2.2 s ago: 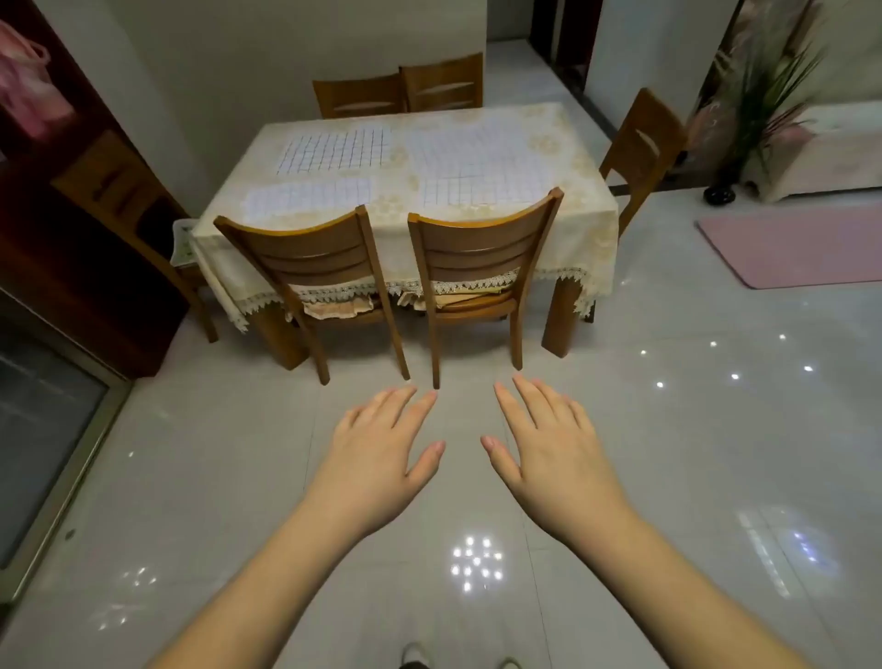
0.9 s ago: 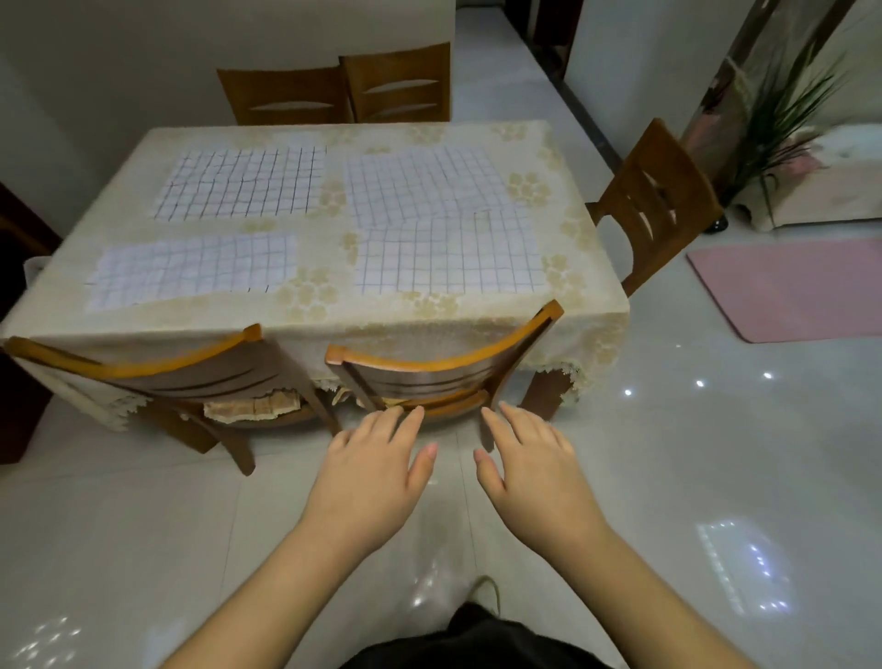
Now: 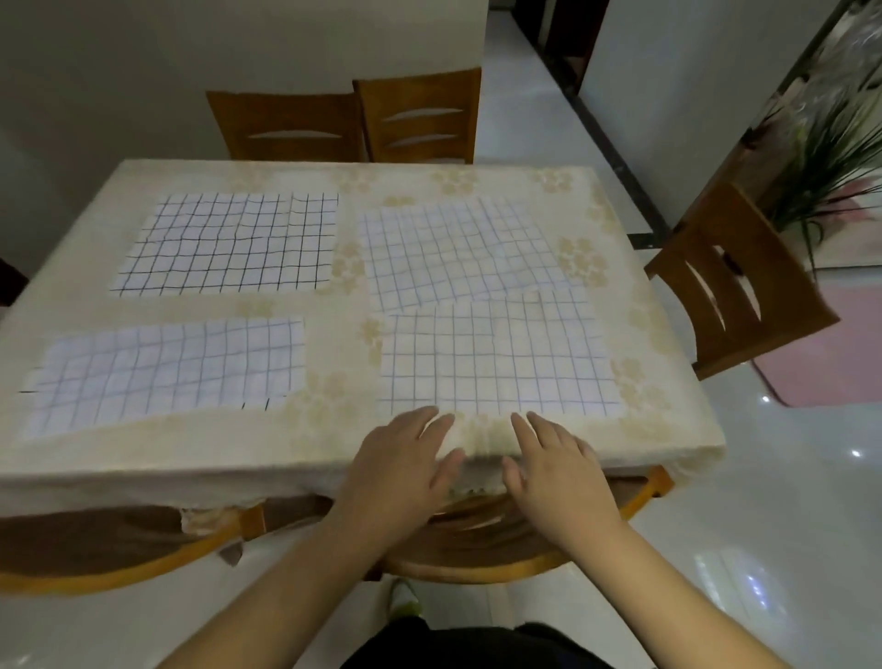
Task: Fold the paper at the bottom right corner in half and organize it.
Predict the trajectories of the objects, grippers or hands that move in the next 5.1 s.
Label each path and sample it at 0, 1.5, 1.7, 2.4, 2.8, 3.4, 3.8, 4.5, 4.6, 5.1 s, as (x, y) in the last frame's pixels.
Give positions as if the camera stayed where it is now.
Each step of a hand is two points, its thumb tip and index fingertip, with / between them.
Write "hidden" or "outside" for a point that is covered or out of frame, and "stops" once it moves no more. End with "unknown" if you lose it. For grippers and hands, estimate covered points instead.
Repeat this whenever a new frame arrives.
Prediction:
white grid-patterned paper sheet: (493, 355) (500, 359) (498, 359) (491, 374) (490, 372) (528, 378) (541, 381) (538, 376) stops
left hand: (461, 446)/(454, 406) (432, 414)/(406, 398) (429, 424)/(402, 406) (431, 431)/(421, 386) (465, 444)/(471, 400) (487, 430)/(484, 385) (517, 402)/(506, 375) (491, 367)/(495, 386) (493, 362)/(498, 383) (475, 371)/(478, 373)
right hand: (505, 451)/(515, 408) (495, 420)/(490, 390) (493, 422)/(491, 393) (462, 393)/(467, 384) (449, 372)/(467, 388) (567, 378)/(581, 387) (602, 373)/(597, 381) (598, 382)/(583, 363) (594, 384)/(579, 364) (593, 392)/(583, 372)

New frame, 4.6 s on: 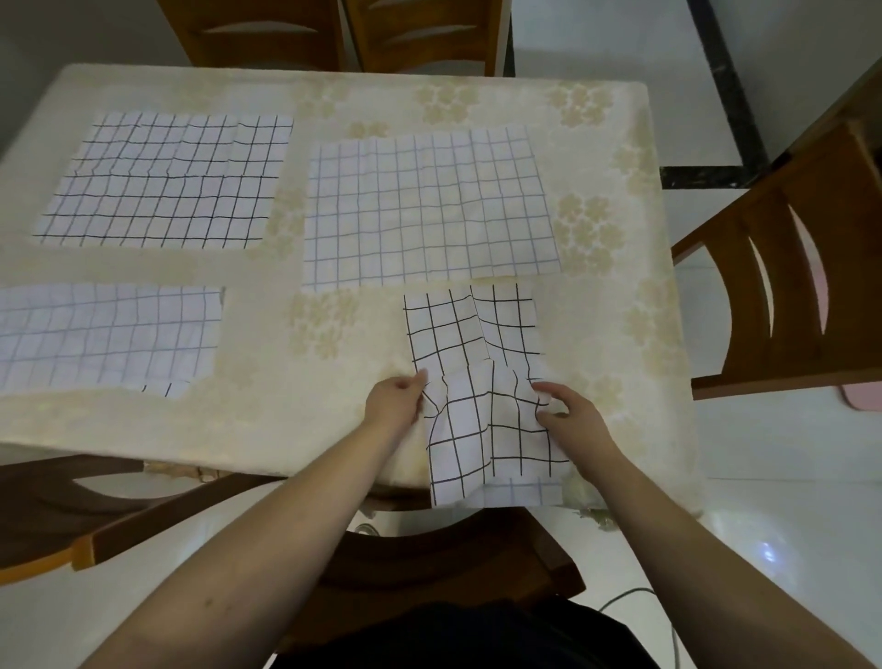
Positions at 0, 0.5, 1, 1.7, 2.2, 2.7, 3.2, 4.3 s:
white grid-patterned paper sheet: (481, 390) (478, 390) (474, 396) (471, 397) (467, 399) (461, 402) stops
left hand: (423, 370)/(424, 398) (407, 375)/(408, 379) (423, 385)/(411, 391) (415, 398)/(405, 412) (398, 433)/(398, 423) (402, 423)/(403, 429) (395, 417)/(403, 418) (394, 440)/(386, 424)
right hand: (544, 415)/(533, 385) (544, 423)/(541, 392) (549, 416)/(546, 388) (525, 420)/(534, 387) (524, 424)/(532, 388) (526, 426)/(530, 395) (526, 414)/(541, 389) (466, 399)/(432, 356)

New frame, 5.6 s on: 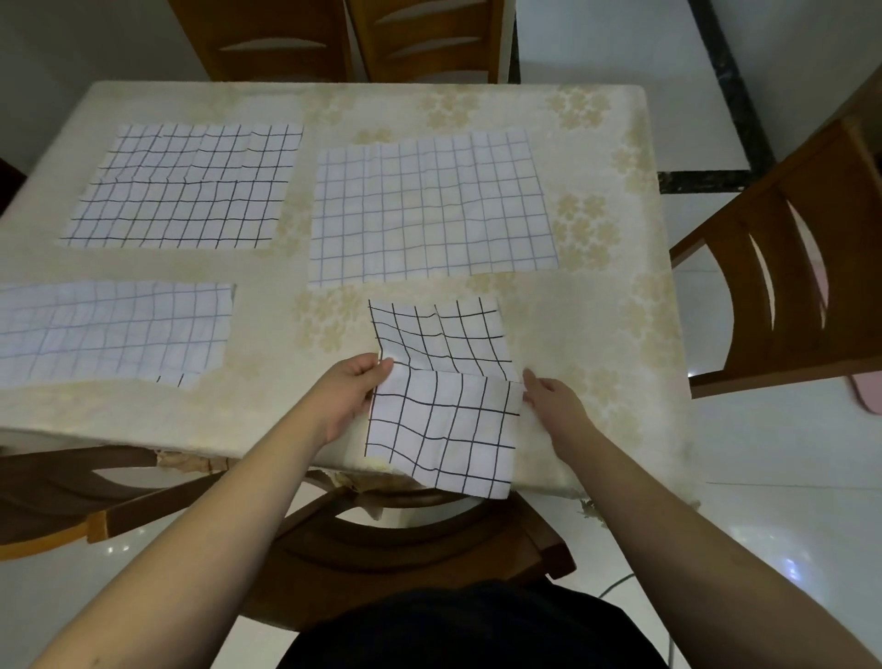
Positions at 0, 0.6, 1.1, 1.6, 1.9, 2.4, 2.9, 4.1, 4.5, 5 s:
white grid-patterned paper sheet: (444, 393) (447, 375) (429, 335) (395, 403) (393, 402) (396, 404) (404, 400) (414, 395) (400, 396) (374, 435)
left hand: (400, 358)/(385, 377) (376, 342)/(372, 346) (342, 294)/(350, 311) (328, 393)/(336, 393) (336, 405)/(332, 416) (353, 416)/(353, 429) (357, 416)/(357, 420) (375, 409)/(366, 420) (355, 415)/(354, 416) (306, 417)/(319, 418)
right hand: (523, 368)/(528, 383) (535, 355)/(534, 341) (514, 371)/(517, 365) (442, 462)/(442, 436) (446, 454)/(447, 428) (453, 383)/(454, 372) (439, 349)/(439, 350) (468, 396)/(478, 395) (450, 395)/(449, 394) (411, 427)/(414, 426)

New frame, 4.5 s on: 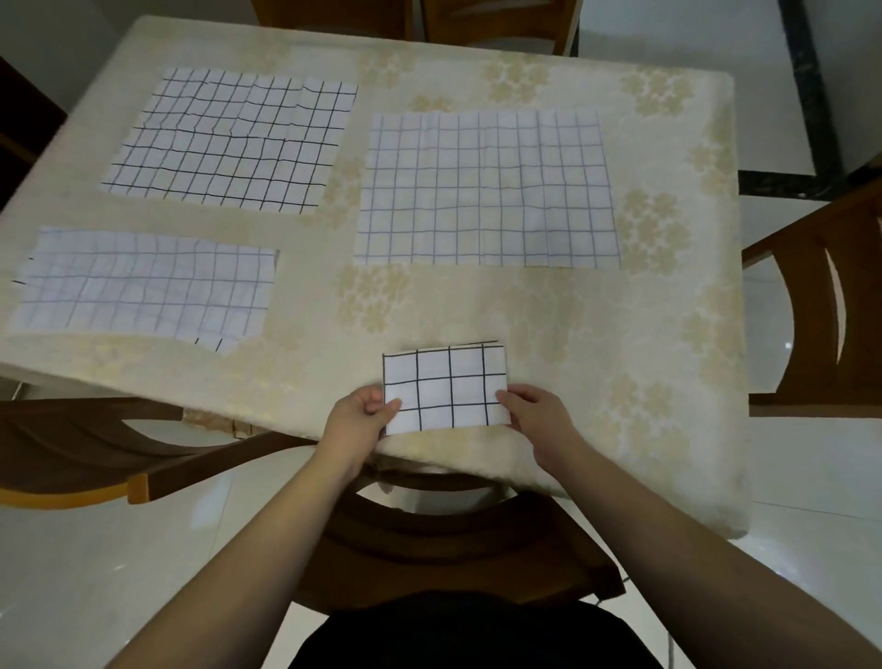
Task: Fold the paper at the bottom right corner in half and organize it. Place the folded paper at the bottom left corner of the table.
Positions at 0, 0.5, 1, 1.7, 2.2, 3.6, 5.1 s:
white grid-patterned paper sheet: (445, 388) (425, 431) (465, 528) outside outside outside outside
left hand: (397, 403)/(396, 403) (355, 404)/(367, 406) (404, 465)/(411, 467) outside outside outside outside
right hand: (497, 393)/(497, 392) (468, 430)/(467, 426) (527, 569)/(525, 548) outside outside outside outside

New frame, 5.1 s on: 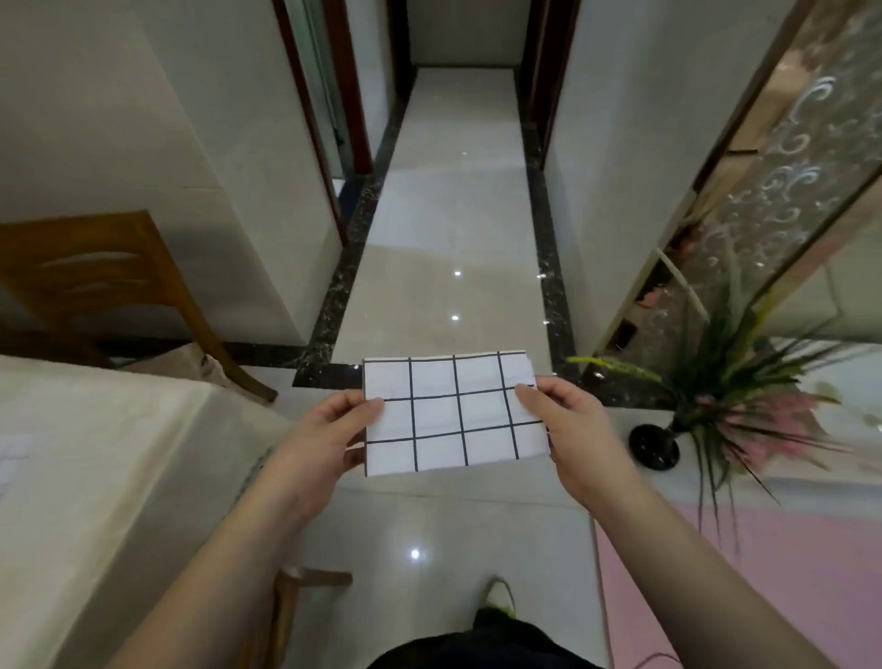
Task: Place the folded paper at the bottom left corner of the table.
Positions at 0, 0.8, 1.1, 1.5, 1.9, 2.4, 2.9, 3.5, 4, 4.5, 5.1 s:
white grid-patterned paper sheet: (453, 412) (308, 329) (261, 314) (239, 292) (214, 276) (151, 328) (121, 381) (119, 414) stops
left hand: (380, 404)/(388, 403) (239, 342)/(240, 340) (194, 331)/(196, 328) (182, 307)/(183, 305) (170, 294)/(173, 295) (124, 361)/(129, 362) (126, 403)/(129, 407) (133, 416)/(133, 420) (136, 389)/(104, 434) (142, 392)/(124, 441) (139, 398)/(141, 445)
right hand: (516, 392)/(510, 390) (343, 286)/(337, 288) (285, 269)/(282, 273) (259, 248)/(255, 251) (225, 230)/(221, 234) (136, 280)/(135, 287) (69, 345)/(75, 349) (61, 406)/(61, 406) (92, 399)/(67, 431) (111, 397)/(80, 431) (86, 394)/(49, 424)

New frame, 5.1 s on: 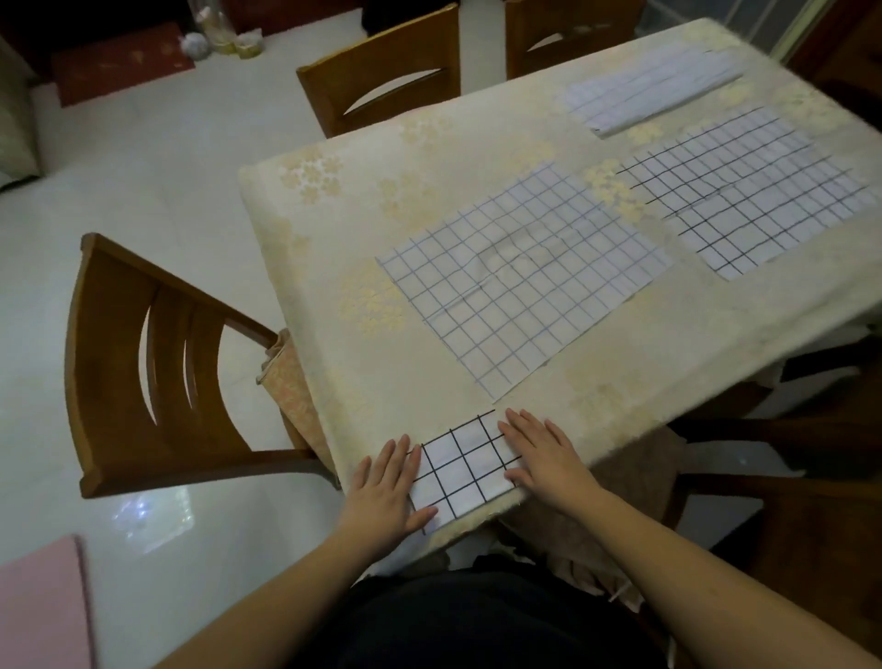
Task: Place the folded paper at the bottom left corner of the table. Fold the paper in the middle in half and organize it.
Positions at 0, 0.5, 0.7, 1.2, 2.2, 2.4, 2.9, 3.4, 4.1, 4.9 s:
white grid-patterned paper sheet: (525, 272) (525, 272) (525, 272) (525, 272) (511, 337) (495, 352) (469, 359) (473, 367) (480, 364) (487, 358)
left hand: (435, 502)/(409, 464) (378, 428)/(392, 384) (392, 413)/(400, 373) (414, 387)/(415, 351) (347, 331)/(366, 328) (338, 327)/(343, 328) (323, 309)/(318, 317) (387, 259)/(393, 261) (424, 243)/(417, 255) (403, 306)/(391, 317)
right hand: (504, 463)/(502, 416) (470, 428)/(497, 393) (468, 422)/(493, 389) (454, 406)/(476, 377) (453, 447)/(449, 436) (460, 473)/(468, 447) (474, 484)/(469, 481) (508, 444)/(515, 454) (573, 390)/(572, 401) (529, 426)/(560, 422)

